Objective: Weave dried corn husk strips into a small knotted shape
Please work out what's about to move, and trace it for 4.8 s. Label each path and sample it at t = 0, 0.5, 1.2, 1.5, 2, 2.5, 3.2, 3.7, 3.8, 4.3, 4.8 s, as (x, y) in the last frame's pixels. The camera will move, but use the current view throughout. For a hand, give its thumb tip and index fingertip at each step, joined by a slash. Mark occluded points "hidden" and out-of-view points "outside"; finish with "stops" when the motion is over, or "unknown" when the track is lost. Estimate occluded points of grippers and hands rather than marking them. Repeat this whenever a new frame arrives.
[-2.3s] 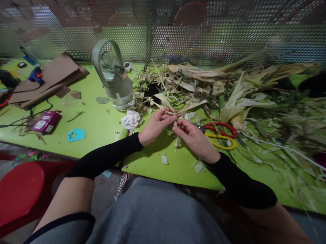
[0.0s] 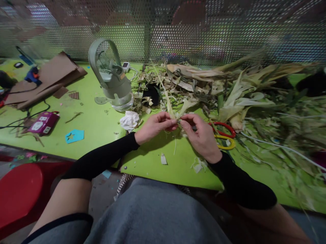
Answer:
knotted corn husk strips: (177, 120) (173, 125) (174, 124) (176, 125) (179, 129) (179, 127) (178, 128) (177, 130) stops
left hand: (179, 121)/(172, 122) (180, 133)/(172, 130) (177, 132)/(175, 135) (177, 132)/(176, 135) (178, 133)/(176, 134) (178, 129)/(176, 129) (177, 129)/(177, 130) (179, 132)/(178, 133) (179, 132)/(178, 133) (177, 131)/(178, 133) (175, 132)/(177, 131)
right hand: (180, 121)/(180, 120) (174, 128)/(168, 128) (175, 126)/(173, 122) (177, 125)/(176, 127) (185, 119)/(178, 120) (183, 124)/(177, 121) (181, 128)/(180, 128) (180, 136)/(177, 133) (181, 137)/(177, 133) (177, 130)/(180, 132) (180, 133)/(183, 135)

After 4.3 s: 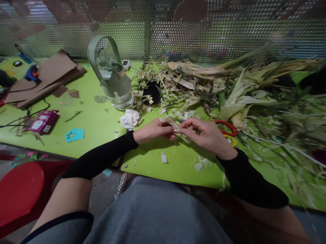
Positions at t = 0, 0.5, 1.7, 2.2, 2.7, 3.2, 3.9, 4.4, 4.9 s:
knotted corn husk strips: (178, 129) (179, 130) (182, 125) (179, 121) (180, 120) (178, 117) (180, 121) (180, 127) (181, 122)
left hand: (177, 130)/(178, 131) (175, 131)/(178, 130) (172, 128)/(174, 127) (174, 113)/(172, 107) (180, 121)/(178, 121) (179, 116)/(177, 115) (179, 119)/(179, 120) (190, 134)/(177, 127) (183, 125)/(179, 126)
right hand: (178, 129)/(181, 130) (181, 132)/(184, 134) (188, 121)/(191, 118) (179, 124)/(181, 125) (184, 124)/(179, 123) (181, 125)/(174, 114) (181, 118)/(182, 123) (181, 121)/(182, 120) (180, 122)/(182, 122)

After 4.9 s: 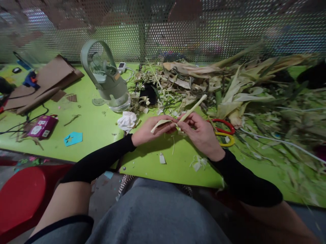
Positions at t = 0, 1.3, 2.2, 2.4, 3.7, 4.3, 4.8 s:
left hand: (179, 125)/(176, 126) (178, 132)/(178, 125) (174, 114)/(171, 126) (178, 120)/(174, 124) (174, 119)/(172, 121) (170, 117)/(164, 128) (172, 121)/(171, 122)
right hand: (176, 121)/(178, 122) (183, 115)/(184, 122) (172, 124)/(176, 126) stops

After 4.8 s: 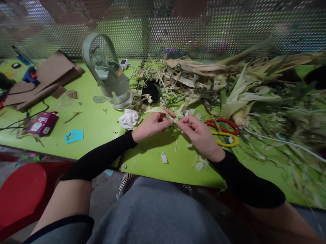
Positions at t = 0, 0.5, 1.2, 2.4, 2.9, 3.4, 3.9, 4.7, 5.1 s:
knotted corn husk strips: (176, 120) (177, 121) (176, 125) (177, 123) (178, 120) (178, 121) (175, 121) (180, 128) (179, 123)
left hand: (175, 120)/(174, 121) (177, 123)/(174, 122) (184, 132)/(175, 132) (177, 120)/(174, 125) (170, 119)/(176, 119) (174, 129)/(178, 128) (180, 122)/(174, 124) (185, 131)/(177, 134) (181, 125)/(179, 124)
right hand: (176, 122)/(180, 127) (177, 120)/(178, 124) (176, 121)/(179, 126) (171, 126)/(174, 127) (177, 118)/(180, 122) (176, 120)/(181, 122) (174, 125)/(180, 128) (182, 119)/(187, 134) (182, 119)/(181, 122)

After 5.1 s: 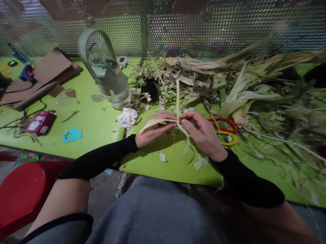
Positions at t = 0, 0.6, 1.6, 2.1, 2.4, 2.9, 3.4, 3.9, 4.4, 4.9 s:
knotted corn husk strips: (178, 122) (178, 122) (179, 124) (177, 120) (180, 126) (180, 127) (180, 127) (183, 131) (182, 128) (174, 113)
left hand: (179, 123)/(178, 122) (180, 123)/(176, 121) (179, 128)/(176, 128) (177, 122)/(177, 123) (178, 132)/(174, 136) (179, 131)/(173, 136) (181, 132)/(178, 134) (184, 138)/(177, 142) (182, 126)/(185, 131) (177, 113)/(174, 110)
right hand: (181, 117)/(180, 121) (176, 119)/(180, 120) (178, 118)/(182, 124) (179, 116)/(182, 121) (171, 123)/(174, 120) (171, 124)/(173, 122) (175, 120)/(179, 122) (175, 120)/(179, 124) (183, 112)/(175, 121) (174, 119)/(181, 119)

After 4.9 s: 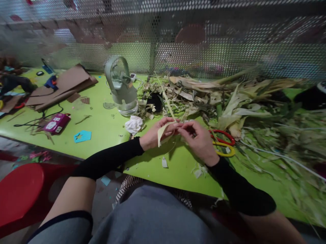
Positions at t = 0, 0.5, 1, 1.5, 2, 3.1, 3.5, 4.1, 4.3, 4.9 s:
knotted corn husk strips: (175, 123) (178, 115) (181, 119) (178, 120) (183, 127) (180, 128) (182, 130) (180, 126) (181, 125) (179, 123)
left hand: (178, 124)/(175, 121) (182, 113)/(182, 113) (178, 124)/(183, 116) (177, 119)/(176, 117) (181, 127)/(182, 124) (185, 133)/(179, 132) (187, 133)/(182, 132) (179, 124)/(178, 123) (181, 127)/(180, 125) (179, 121)/(177, 121)
right hand: (175, 128)/(181, 129) (183, 122)/(181, 126) (193, 117)/(193, 124) (185, 127)/(180, 123) (185, 126)/(183, 126) (182, 129)/(179, 129) (184, 127)/(185, 126) (178, 126)/(182, 131) (182, 123)/(183, 131) (182, 125)/(182, 129)

